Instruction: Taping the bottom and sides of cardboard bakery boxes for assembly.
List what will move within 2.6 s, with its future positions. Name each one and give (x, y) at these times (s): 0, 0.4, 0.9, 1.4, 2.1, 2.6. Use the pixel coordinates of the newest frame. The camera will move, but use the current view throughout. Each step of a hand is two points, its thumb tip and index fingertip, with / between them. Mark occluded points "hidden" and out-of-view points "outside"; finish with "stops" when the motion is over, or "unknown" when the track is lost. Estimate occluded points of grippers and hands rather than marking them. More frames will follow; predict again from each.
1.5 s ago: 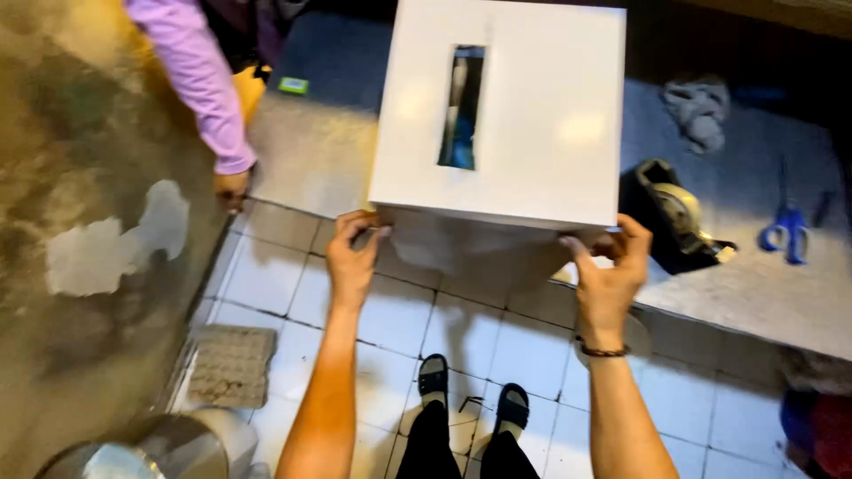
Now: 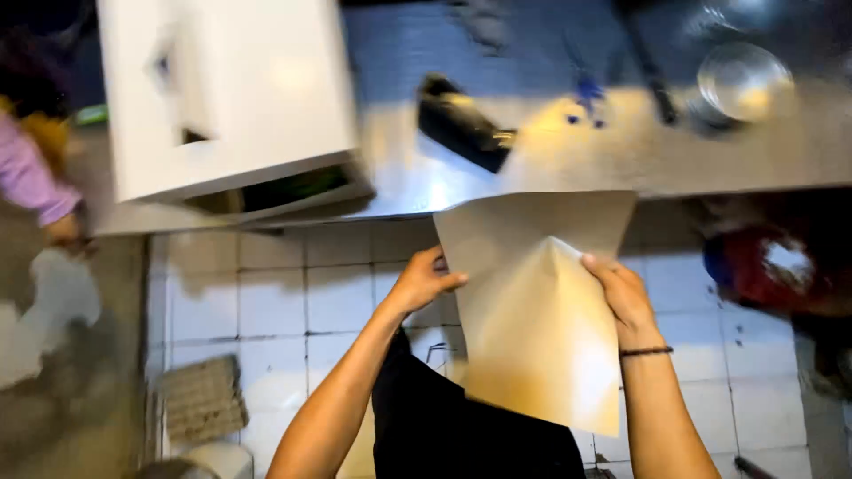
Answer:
brown paper sheet: (535, 306) (556, 318) (673, 233) (818, 127) outside outside
left hand: (471, 281)/(469, 254) (509, 278)/(505, 255) (635, 138)/(643, 68) outside unknown
right hand: (588, 259)/(578, 265) (618, 330)/(612, 315) unknown

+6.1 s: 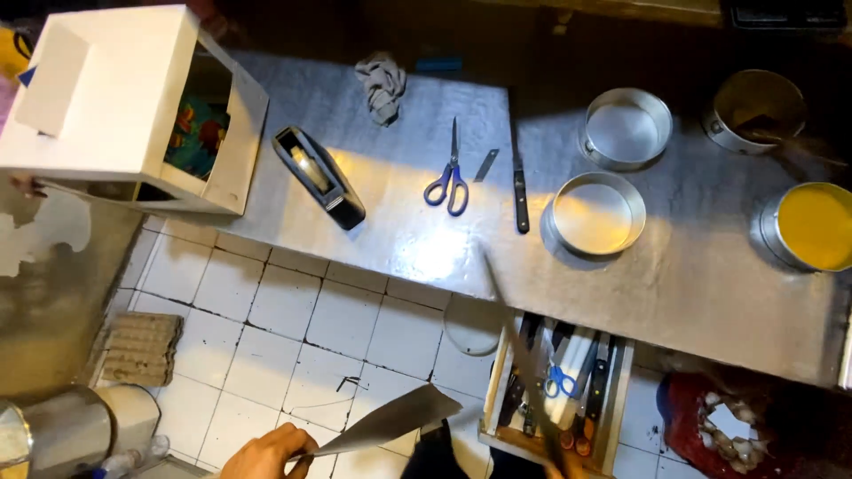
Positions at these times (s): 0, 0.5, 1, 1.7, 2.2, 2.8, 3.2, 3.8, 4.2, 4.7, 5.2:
brown paper sheet: (389, 420) (395, 406) (411, 327) (529, 231) (534, 295) (524, 298) (524, 303) (523, 276) (583, 203) (535, 295) (545, 270)
long knife with wooden handle: hidden (523, 271) (667, 275) (710, 268) (686, 240) (672, 251) (665, 265) (708, 293) (638, 457) (455, 203) (514, 232)
blue-handled scissors: (450, 176) (516, 183) (671, 145) (690, 111) stops
black-handled palette knife: (519, 180) (519, 180) (674, 178) (696, 173) stops
round aluminium cake pan: (598, 214) (598, 214) (727, 248) (754, 246) stops
round aluminium cake pan: (626, 128) (626, 128) (741, 122) (758, 96) stops
left hand: (301, 462)/(309, 452) (311, 412)/(312, 411) (360, 360)/(361, 354) (478, 246)/(477, 230) (483, 282)/(480, 277) (472, 295)/(472, 304) (472, 293)/(470, 301) (479, 279)/(480, 282) (610, 192)/(614, 197) (507, 247)/(509, 250) (457, 181)/(489, 177)

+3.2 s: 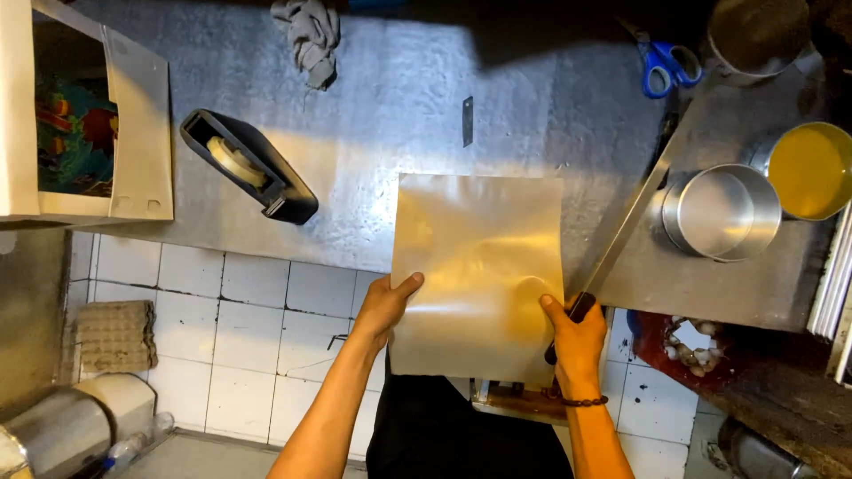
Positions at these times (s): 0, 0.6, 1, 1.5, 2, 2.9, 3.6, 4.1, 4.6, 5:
brown paper sheet: (477, 277) (467, 266) (496, 281) (468, 326) (490, 260) (551, 237) (491, 241) (499, 236) (495, 236) (488, 234)
long knife with wooden handle: (632, 220) (679, 237) (596, 391) (377, 185) (455, 206) (573, 239) (517, 236) (524, 243) (531, 251) (538, 258)
left hand: (418, 277)/(419, 278) (415, 281)/(420, 274) (526, 288)/(543, 255) (428, 280)/(437, 268) (344, 218)/(397, 181) (464, 262)/(454, 249) (463, 258)/(452, 244) (446, 245)/(449, 241) (461, 251)/(452, 240) (452, 248)/(441, 235)
right hand: (546, 297)/(564, 309) (628, 343)/(648, 353) (599, 408)/(623, 391) (553, 350)/(590, 320) (585, 375)/(594, 327) (567, 328)/(570, 301) (542, 330)/(554, 310) (540, 329)/(555, 298) (536, 330)/(573, 297) (530, 327)/(564, 297)

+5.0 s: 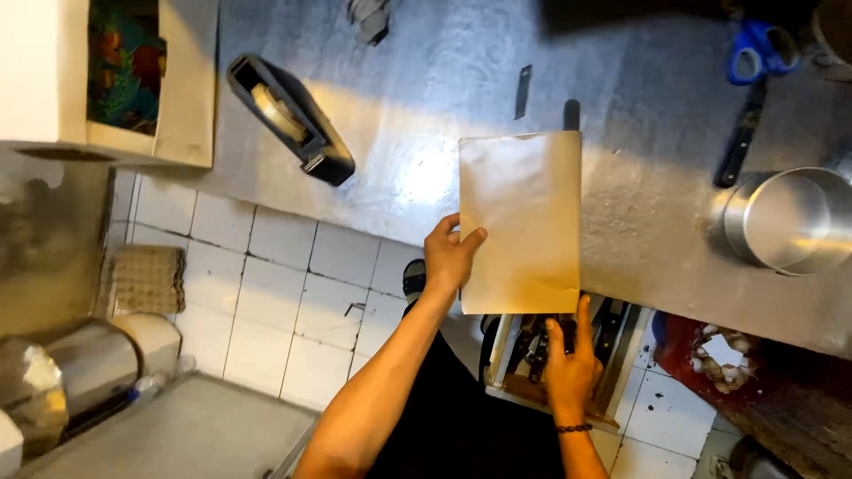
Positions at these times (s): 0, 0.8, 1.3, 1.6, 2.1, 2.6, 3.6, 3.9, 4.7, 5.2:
brown paper sheet: (520, 222) (513, 204) (523, 189) (526, 189) (528, 193) (523, 192) (518, 201) (518, 204) (524, 204) (513, 258)
long knife with wooden handle: (570, 253) (570, 292) (584, 293) (593, 282) (602, 264) (587, 268) (579, 289) (600, 253) (711, 142) (790, 311)
left hand: (482, 233)/(471, 218) (507, 213)/(486, 195) (524, 204)/(516, 162) (530, 209)/(517, 162) (530, 209)/(518, 161) (530, 188)/(522, 158) (545, 214)/(540, 159) (546, 215)/(541, 160) (478, 291)/(501, 269) (353, 238)/(359, 225)
right hand: (551, 322)/(591, 296) (530, 307)/(531, 312) (541, 342)/(539, 350) (536, 312)/(537, 318) (548, 315)/(548, 315) (537, 322)/(535, 331) (542, 332)/(544, 335) (551, 329)/(553, 337) (642, 263)/(674, 258) (613, 238)/(617, 185)

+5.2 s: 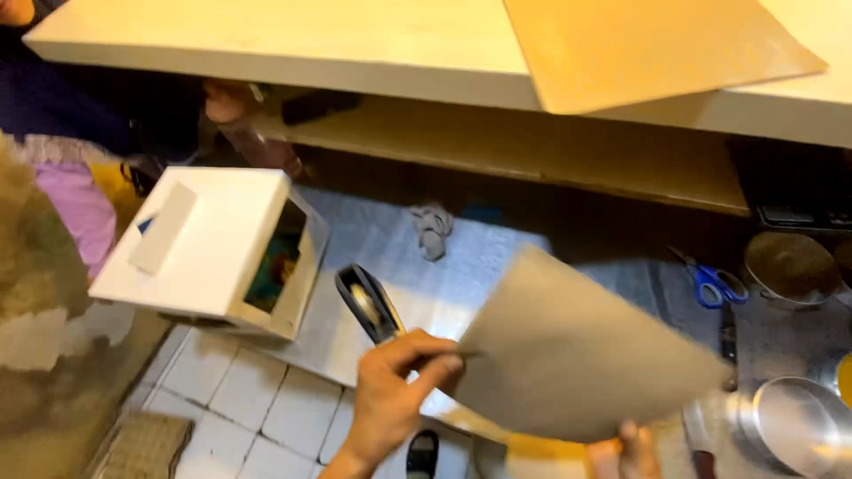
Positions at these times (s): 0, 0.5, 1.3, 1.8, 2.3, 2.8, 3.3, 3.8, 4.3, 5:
brown paper sheet: (546, 456) (546, 456) (546, 456) (580, 397) (540, 393) outside outside (487, 206) (505, 381) (339, 399)
brown paper sheet: (586, 353) outside (424, 19) (424, 19) (424, 19) (424, 19) (424, 19) (424, 19) hidden hidden
left hand: (459, 373)/(464, 365) (257, 11)/(264, 16) (353, 61)/(337, 38) (522, 450)/(548, 446) (459, 306)/(440, 305) outside outside (391, 146)/(382, 121) (366, 320)/(379, 296) (300, 389)/(307, 384)
right hand: (623, 415)/(619, 374) (515, 10)/(523, 3) (610, 50)/outside outside (628, 420)/(641, 400) outside outside unknown

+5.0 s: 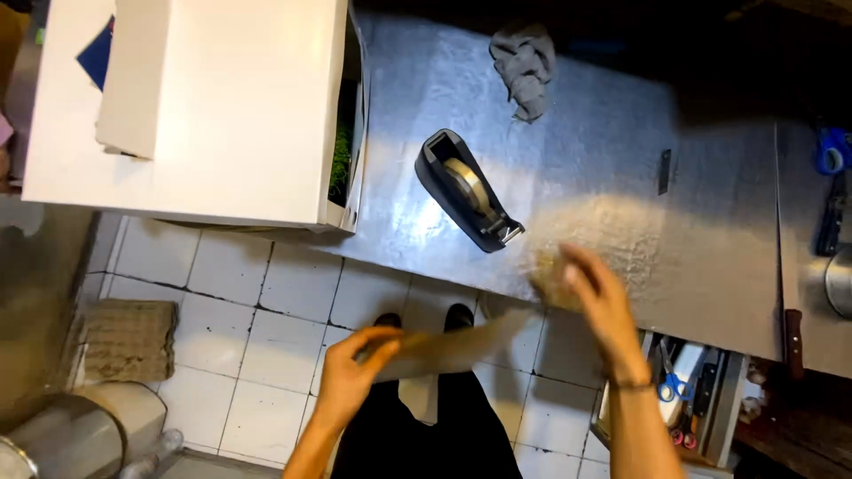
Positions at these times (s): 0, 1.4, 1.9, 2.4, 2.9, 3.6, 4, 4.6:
brown paper sheet: (446, 349) (441, 406) (403, 421) (400, 423) (393, 396) (377, 365) (464, 380) (451, 364)
left hand: (397, 342)/(399, 333) (426, 345)/(436, 334) (404, 358)/(418, 344) (408, 365)/(420, 351) (407, 362)/(407, 349) (358, 386)/(288, 346) (444, 366)/(447, 305) (440, 340)/(441, 315)
right hand: (560, 272)/(558, 251) (455, 331)/(442, 322) (433, 338)/(422, 327) (425, 338)/(418, 325) (431, 323)/(415, 296) (465, 346)/(459, 334) (504, 262)/(493, 242) (517, 247)/(520, 247)

